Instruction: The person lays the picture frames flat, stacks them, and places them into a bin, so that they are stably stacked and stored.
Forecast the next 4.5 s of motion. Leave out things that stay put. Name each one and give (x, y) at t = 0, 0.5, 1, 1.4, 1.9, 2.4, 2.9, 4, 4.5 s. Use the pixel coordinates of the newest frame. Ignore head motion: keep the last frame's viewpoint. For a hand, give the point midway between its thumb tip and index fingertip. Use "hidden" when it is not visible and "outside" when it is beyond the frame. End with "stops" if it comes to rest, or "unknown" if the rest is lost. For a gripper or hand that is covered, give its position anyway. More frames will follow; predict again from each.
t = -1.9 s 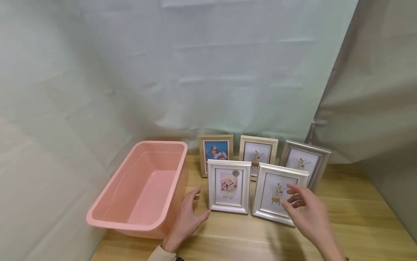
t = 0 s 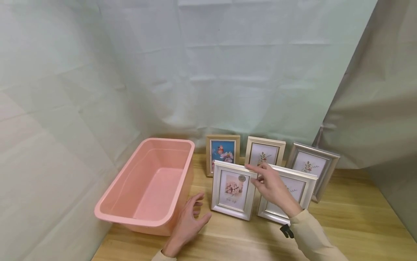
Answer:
white picture frame with pink bouquet print: (234, 191) (232, 194) (231, 198) (233, 203) (237, 204) (238, 204) (237, 207) (231, 213) (228, 215)
left hand: (201, 205) (200, 204) (199, 203) (199, 205) (199, 203) (198, 205) (200, 211) (198, 222) (196, 223)
right hand: (242, 174) (245, 180) (252, 189) (256, 196) (258, 201) (260, 204) (257, 211) (250, 226) (247, 230)

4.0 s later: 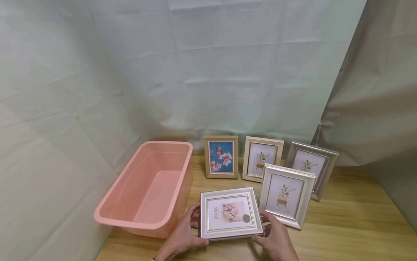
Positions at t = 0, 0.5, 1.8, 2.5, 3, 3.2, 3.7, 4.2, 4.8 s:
right hand: (249, 227) (247, 231) (243, 234) (261, 217) (297, 189) (300, 182) (298, 181) (298, 181) (307, 181)

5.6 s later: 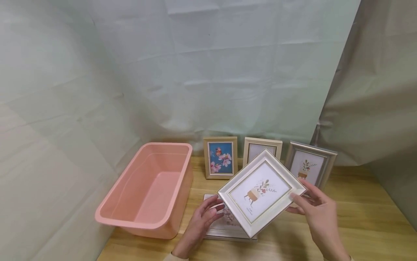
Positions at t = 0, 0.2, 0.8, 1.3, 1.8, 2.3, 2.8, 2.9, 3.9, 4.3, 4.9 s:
pearl white picture frame with plant print: (262, 193) (254, 197) (250, 199) (252, 197) (251, 196) (246, 199) (243, 206) (243, 206) (234, 213) (230, 214) (229, 216)
left hand: (212, 203) (213, 201) (214, 201) (212, 200) (212, 206) (208, 212) (206, 218) (205, 218) (200, 219) stops
right hand: (286, 187) (279, 192) (275, 195) (276, 195) (275, 197) (268, 203) (263, 215) (262, 216) (248, 226) (245, 229) (243, 231)

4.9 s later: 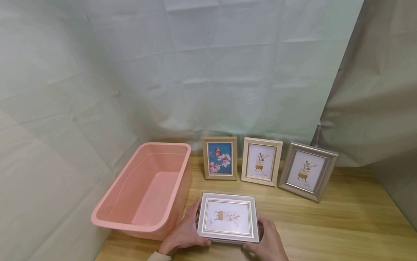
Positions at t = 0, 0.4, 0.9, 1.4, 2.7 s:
right hand: (243, 233) (246, 234) (246, 231) (247, 202) (222, 145)

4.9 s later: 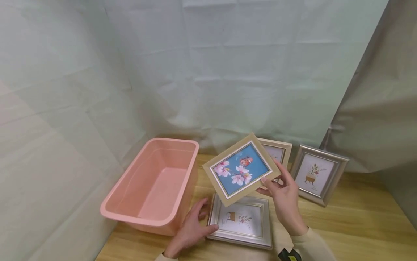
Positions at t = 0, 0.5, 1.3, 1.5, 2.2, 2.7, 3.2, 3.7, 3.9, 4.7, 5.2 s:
tan picture frame with blue bird and blossom print: (241, 170) (241, 190) (251, 196) (251, 196) (251, 197) (248, 201) (246, 206) (244, 211) (243, 212) (240, 216) (240, 216)
left hand: (207, 214) (202, 191) (211, 193) (211, 193) (209, 201) (209, 209) (209, 214) (208, 216) stops
right hand: (261, 169) (264, 190) (272, 198) (272, 199) (270, 201) (264, 209) (261, 217) (258, 224) (257, 225) (252, 231) (253, 231)

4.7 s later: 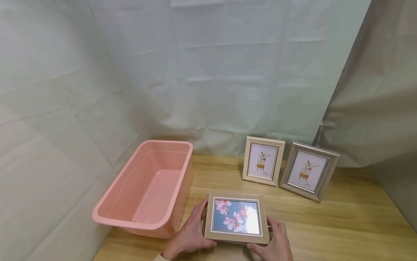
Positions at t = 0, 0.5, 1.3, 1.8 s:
right hand: (249, 231) (250, 231) (269, 193) (275, 153)

